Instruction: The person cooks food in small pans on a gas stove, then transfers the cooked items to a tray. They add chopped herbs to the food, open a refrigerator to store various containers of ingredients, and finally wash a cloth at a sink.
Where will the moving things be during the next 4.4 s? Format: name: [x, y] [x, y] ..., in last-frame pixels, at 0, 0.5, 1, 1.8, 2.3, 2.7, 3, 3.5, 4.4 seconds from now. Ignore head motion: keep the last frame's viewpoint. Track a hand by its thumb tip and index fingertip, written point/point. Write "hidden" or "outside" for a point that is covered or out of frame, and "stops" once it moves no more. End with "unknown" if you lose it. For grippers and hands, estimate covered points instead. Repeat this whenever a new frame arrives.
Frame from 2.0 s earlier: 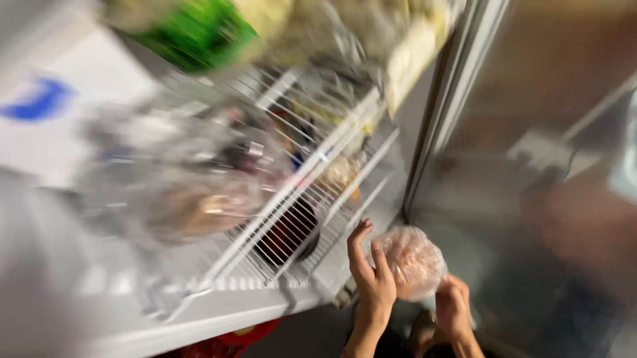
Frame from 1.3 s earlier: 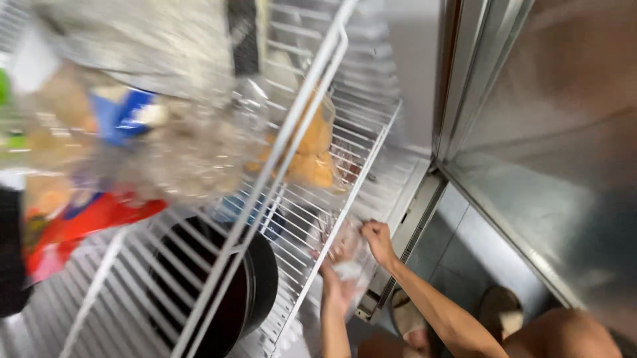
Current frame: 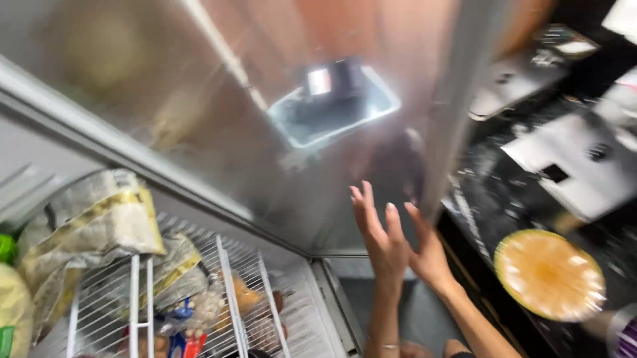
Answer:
steel bowl of napa cabbage: hidden outside outside outside outside outside [543, 309] [310, 290] [292, 283]
refrigerator door: [269, 109] [348, 170] [365, 199] [395, 204] [351, 195] stops
left hand: [390, 207]/[364, 184] [479, 246]/[447, 226] [470, 223]/[431, 202] [495, 209]/[479, 193] [489, 248]/[472, 230] [429, 263]/[413, 246] [361, 284]/[353, 269] [316, 321]/[315, 311] [269, 353]/[264, 353]
right hand: [400, 241]/[410, 207] [574, 353]/[559, 337] outside outside outside unknown

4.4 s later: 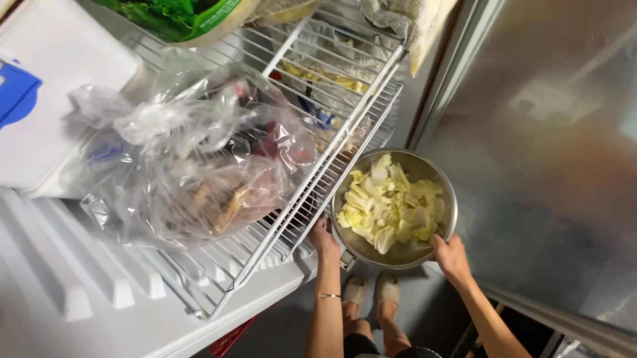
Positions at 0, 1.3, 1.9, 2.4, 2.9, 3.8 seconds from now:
dark pot of purple cabbage: outside outside outside outside outside [431, 318]
left hand: [321, 218]/[317, 212] [346, 237]/[343, 223] [492, 315]/[501, 296] outside outside [395, 306]/[391, 296]
right hand: [433, 237]/[432, 237] [355, 156]/[348, 151] outside outside outside [429, 348]/[420, 341]

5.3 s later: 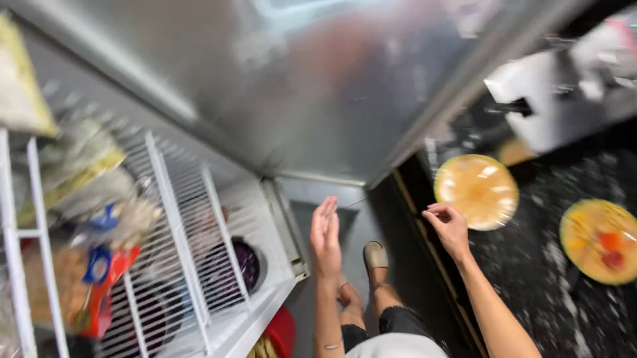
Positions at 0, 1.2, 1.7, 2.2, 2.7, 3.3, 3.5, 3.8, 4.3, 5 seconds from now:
green colander of shredded vegetables: outside outside outside outside outside [471, 270] [372, 276] [262, 247] [43, 215] [51, 225]
left hand: [333, 216]/[331, 198] outside outside outside outside [427, 356]/[408, 320] outside/[324, 347] outside/[235, 356] [212, 323]/[194, 311] [292, 255]/[284, 231]
right hand: [425, 214]/[428, 212] outside outside outside outside [543, 327]/[540, 307] [452, 319]/[446, 299] [337, 253]/[332, 242] [104, 242]/[114, 226] [359, 200]/[349, 191]

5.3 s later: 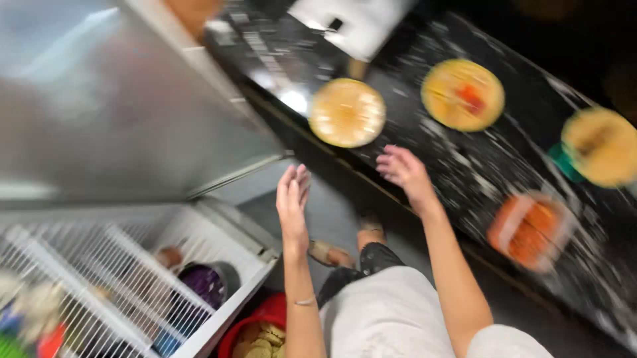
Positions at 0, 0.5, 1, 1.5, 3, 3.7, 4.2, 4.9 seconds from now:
plastic container of kimchi: [530, 231] [530, 231] [509, 224] [387, 211] outside outside stops
metal kimchi tongs: [523, 247] [523, 247] [520, 238] [405, 213] hidden outside outside outside
left hand: [291, 181]/[293, 167] [477, 202]/[476, 198] [481, 233]/[473, 226] [371, 238]/[365, 236] outside [42, 318]/[24, 310] outside/[54, 352] [115, 251]/[95, 237]
right hand: [395, 157]/[389, 148] [573, 233]/[567, 231] [536, 224]/[532, 227] [404, 200]/[406, 199] [86, 339]/[95, 334] outside [28, 307]/[35, 306] [139, 236]/[126, 225]

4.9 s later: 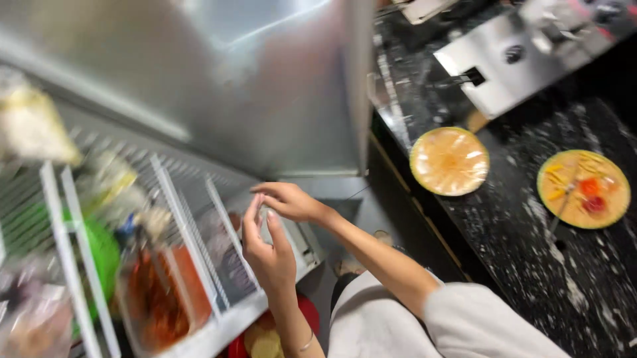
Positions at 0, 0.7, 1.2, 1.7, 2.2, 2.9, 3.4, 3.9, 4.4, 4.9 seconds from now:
refrigerator door: [229, 80] [297, 117] [305, 230] hidden hidden hidden hidden [482, 308] stops
left hand: [271, 215]/[258, 197] [437, 210]/[417, 170] [462, 332]/[463, 291] outside outside outside outside outside outside outside
right hand: [263, 203]/[255, 189] [350, 122]/[361, 94] [344, 268]/[344, 241] [342, 340]/[339, 314] outside outside outside outside outside/[573, 341] outside

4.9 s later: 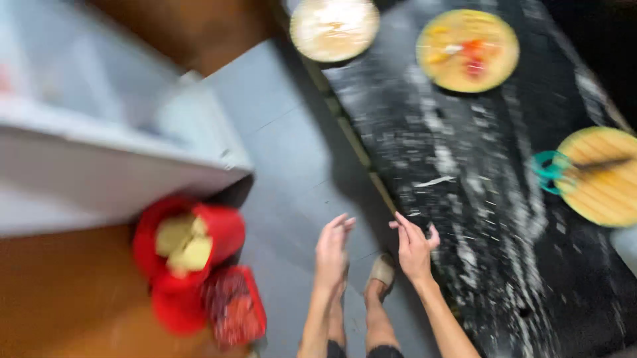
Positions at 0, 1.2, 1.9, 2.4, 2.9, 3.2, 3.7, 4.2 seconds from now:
left hand: [338, 223]/[347, 211] outside outside outside unknown
right hand: [402, 223]/[398, 211] outside outside outside outside outside unknown

